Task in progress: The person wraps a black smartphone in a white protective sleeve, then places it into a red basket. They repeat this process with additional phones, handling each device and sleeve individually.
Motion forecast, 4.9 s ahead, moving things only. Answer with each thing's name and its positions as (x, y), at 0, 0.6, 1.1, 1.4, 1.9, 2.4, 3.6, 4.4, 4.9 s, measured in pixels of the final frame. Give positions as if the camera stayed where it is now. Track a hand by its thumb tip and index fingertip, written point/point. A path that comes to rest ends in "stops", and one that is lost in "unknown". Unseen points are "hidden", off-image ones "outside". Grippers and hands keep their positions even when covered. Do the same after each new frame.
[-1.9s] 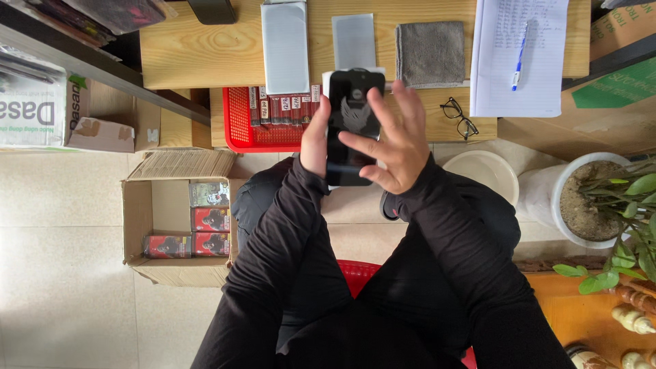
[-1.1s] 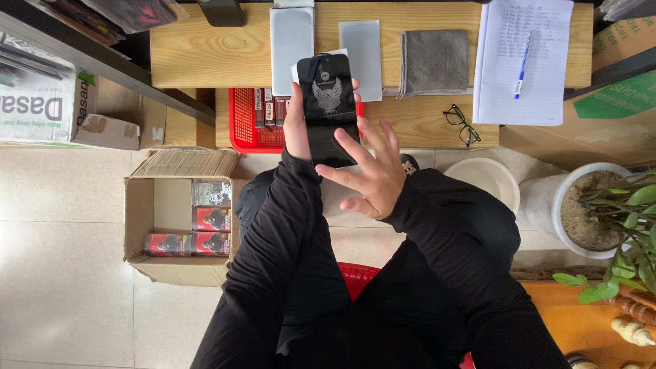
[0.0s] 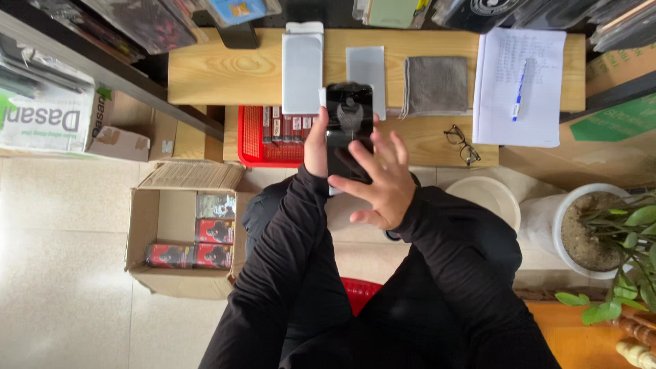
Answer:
black glass screen protector with wing logo: (350, 133) (377, 161) (354, 132) (354, 130) (375, 151) (386, 166) (369, 147) (322, 119) (332, 120)
white protective sleeve: (323, 98) (368, 121) (329, 98) (329, 99) (365, 117) (383, 131) (346, 111) (335, 174) (325, 152)
left hand: (325, 108)/(367, 108) (357, 130)/(390, 133) (322, 114)/(359, 105) (327, 100)/(376, 108) (356, 123)/(386, 124) (378, 141)/(411, 166) (346, 123)/(382, 125) (291, 102)/(336, 87) (300, 104)/(335, 91)
right hand: (354, 223)/(332, 182) (396, 184)/(373, 133) (358, 226)/(333, 181) (345, 228)/(321, 191) (375, 193)/(352, 152) (406, 169)/(400, 117) (401, 162)/(403, 105) (373, 198)/(356, 151) (360, 215)/(341, 171)

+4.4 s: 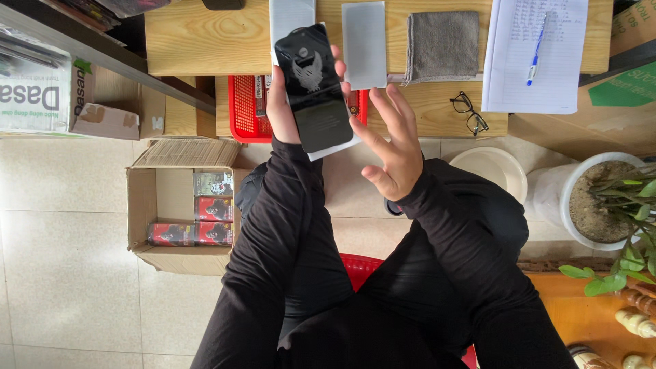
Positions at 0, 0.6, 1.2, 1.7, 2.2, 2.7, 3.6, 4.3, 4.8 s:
black glass screen protector with wing logo: (314, 89) (325, 91) (314, 89) (331, 95) (362, 115) (384, 145) (416, 127) (411, 134) (409, 134)
white protective sleeve: (330, 152) (318, 128) (332, 142) (327, 140) (342, 120) (371, 129) (366, 113) (363, 116) (363, 121)
left hand: (277, 71)/(328, 51) (288, 73)/(328, 56) (272, 74)/(292, 50) (290, 76)/(303, 49) (355, 99)/(353, 56) (396, 140)/(401, 93) (378, 116)/(379, 73) (378, 112)/(377, 73) (375, 111)/(382, 84)
right hand: (371, 178)/(352, 125) (357, 197)/(335, 148) (379, 173)/(363, 124) (364, 195)/(343, 150) (386, 188)/(356, 146) (421, 152)/(389, 115) (448, 99)/(435, 62) (450, 100)/(416, 76) (445, 105)/(414, 80)

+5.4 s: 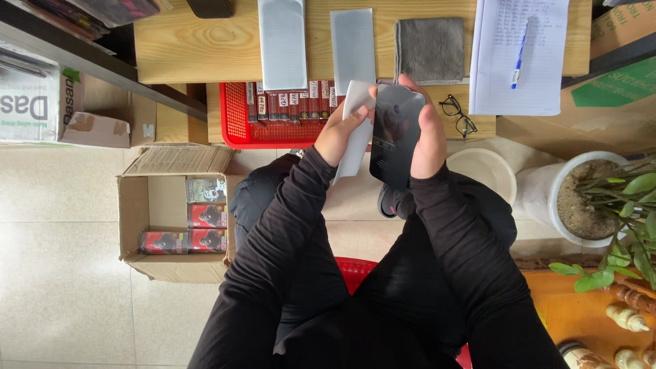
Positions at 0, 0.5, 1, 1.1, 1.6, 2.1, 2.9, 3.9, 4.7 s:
black glass screen protector with wing logo: (396, 136) (396, 138) (398, 139) (399, 138) (393, 126) (359, 118) (351, 126) (349, 118) (386, 112)
white protective sleeve: (354, 129) (354, 131) (356, 130) (357, 128) (378, 122) (325, 101) (315, 104) (314, 98) (383, 112)
left hand: (367, 116)/(375, 108) (365, 116)/(371, 119) (367, 115)/(374, 108) (370, 116)/(374, 102) (399, 155)/(381, 93) (332, 121)/(379, 98) (317, 124)/(379, 115) (315, 113)/(372, 104) (383, 134)/(397, 98)
right hand: (430, 113)/(406, 83) (435, 104)/(409, 76) (437, 112)/(416, 77) (437, 113)/(418, 77) (415, 116)/(416, 74) (454, 93)/(447, 70) (443, 98)/(433, 80) (441, 98)/(426, 81) (389, 119)/(407, 76)

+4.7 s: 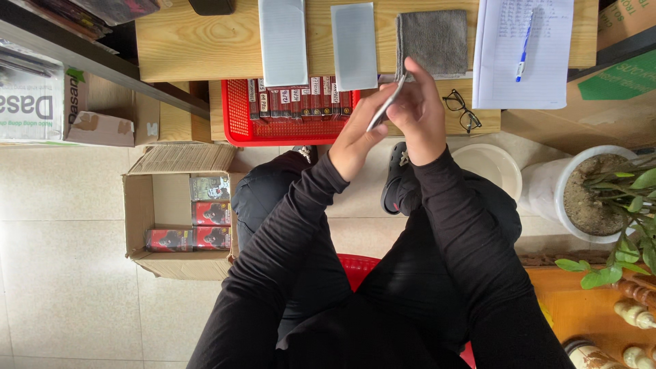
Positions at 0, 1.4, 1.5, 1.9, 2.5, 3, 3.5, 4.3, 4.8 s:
black glass screen protector with wing logo: (387, 105) (407, 95) (399, 83) hidden hidden hidden hidden hidden hidden
white protective sleeve: (384, 105) (385, 109) (381, 109) (375, 121) (339, 123) (365, 116) (382, 129) (364, 146) (318, 94)
left hand: (384, 127)/(398, 90) (381, 120)/(381, 110) (373, 117)/(372, 111) (371, 113)/(370, 106) (297, 71)/(309, 81) (361, 95)/(354, 105) (385, 122)/(369, 124) (360, 107)/(364, 123) (268, 45)/(298, 43)
right hand: (391, 112)/(409, 67) (433, 98)/(446, 61) (418, 101)/(418, 70) (391, 110)/(394, 85) (341, 166)/(347, 178) (354, 138)/(357, 151) (410, 96)/(415, 115) (389, 106)/(389, 111) (346, 139)/(348, 156)

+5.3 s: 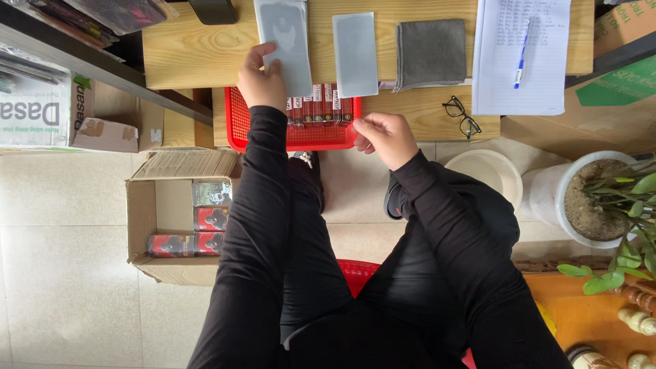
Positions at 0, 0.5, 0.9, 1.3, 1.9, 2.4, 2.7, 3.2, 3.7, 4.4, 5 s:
black glass screen protector with wing logo: hidden hidden hidden hidden hidden hidden hidden hidden (362, 67) (407, 120) (466, 120)
white protective sleeve: (356, 55) (356, 55) (356, 55) (356, 55) (356, 59) (364, 67) (371, 81) (354, 132) (359, 135) (389, 178) (411, 203)
left hand: (275, 70)/(277, 52) (295, 72)/(270, 53) (303, 67)/(276, 51) (368, 75)/(375, 58) (352, 93)/(344, 108) (355, 105)/(352, 101) (357, 119)/(360, 109) (323, 106)/(388, 117) (328, 115)/(394, 124) (370, 150)/(403, 165) (400, 176)/(447, 191)
right hand: (356, 127)/(355, 140) (352, 136)/(349, 141) (357, 129)/(353, 135) (365, 137)/(381, 143) (375, 125)/(381, 131) (376, 109)/(383, 110) (378, 118)/(376, 124) (344, 173)/(344, 190) (355, 165)/(357, 167) (446, 125)/(395, 91) (545, 95)/(511, 58)

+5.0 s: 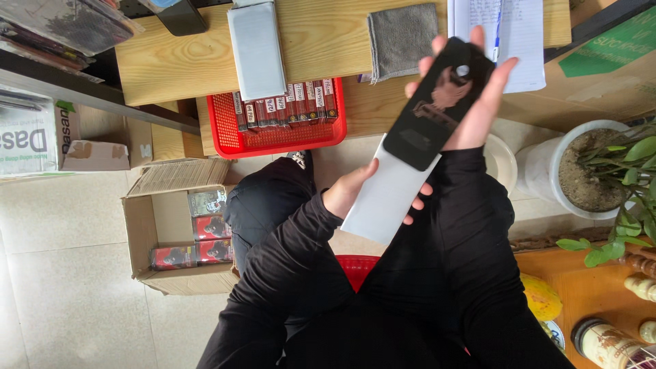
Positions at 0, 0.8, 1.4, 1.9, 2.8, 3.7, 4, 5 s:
black glass screen protector with wing logo: (439, 104) (349, 145) (339, 134) (296, 105) (324, 126) (339, 143) (322, 128) (346, 149)
white protective sleeve: (387, 193) (319, 111) (308, 98) (266, 104) (292, 96) (320, 99) (293, 88) (337, 105)
left hand: (375, 167)/(426, 177) (321, 121)/(373, 120) (313, 113)/(346, 111) (260, 86)/(310, 72) (297, 105)/(339, 106) (318, 113)/(361, 123) (295, 102)/(340, 104) (332, 120)/(349, 103)
right hand: (513, 70)/(476, 36) (386, 112)/(367, 80) (352, 156)/(338, 106) (316, 207)/(292, 172) (351, 162)/(339, 110) (364, 139)/(351, 90) (339, 172)/(327, 124) (361, 147)/(352, 92)

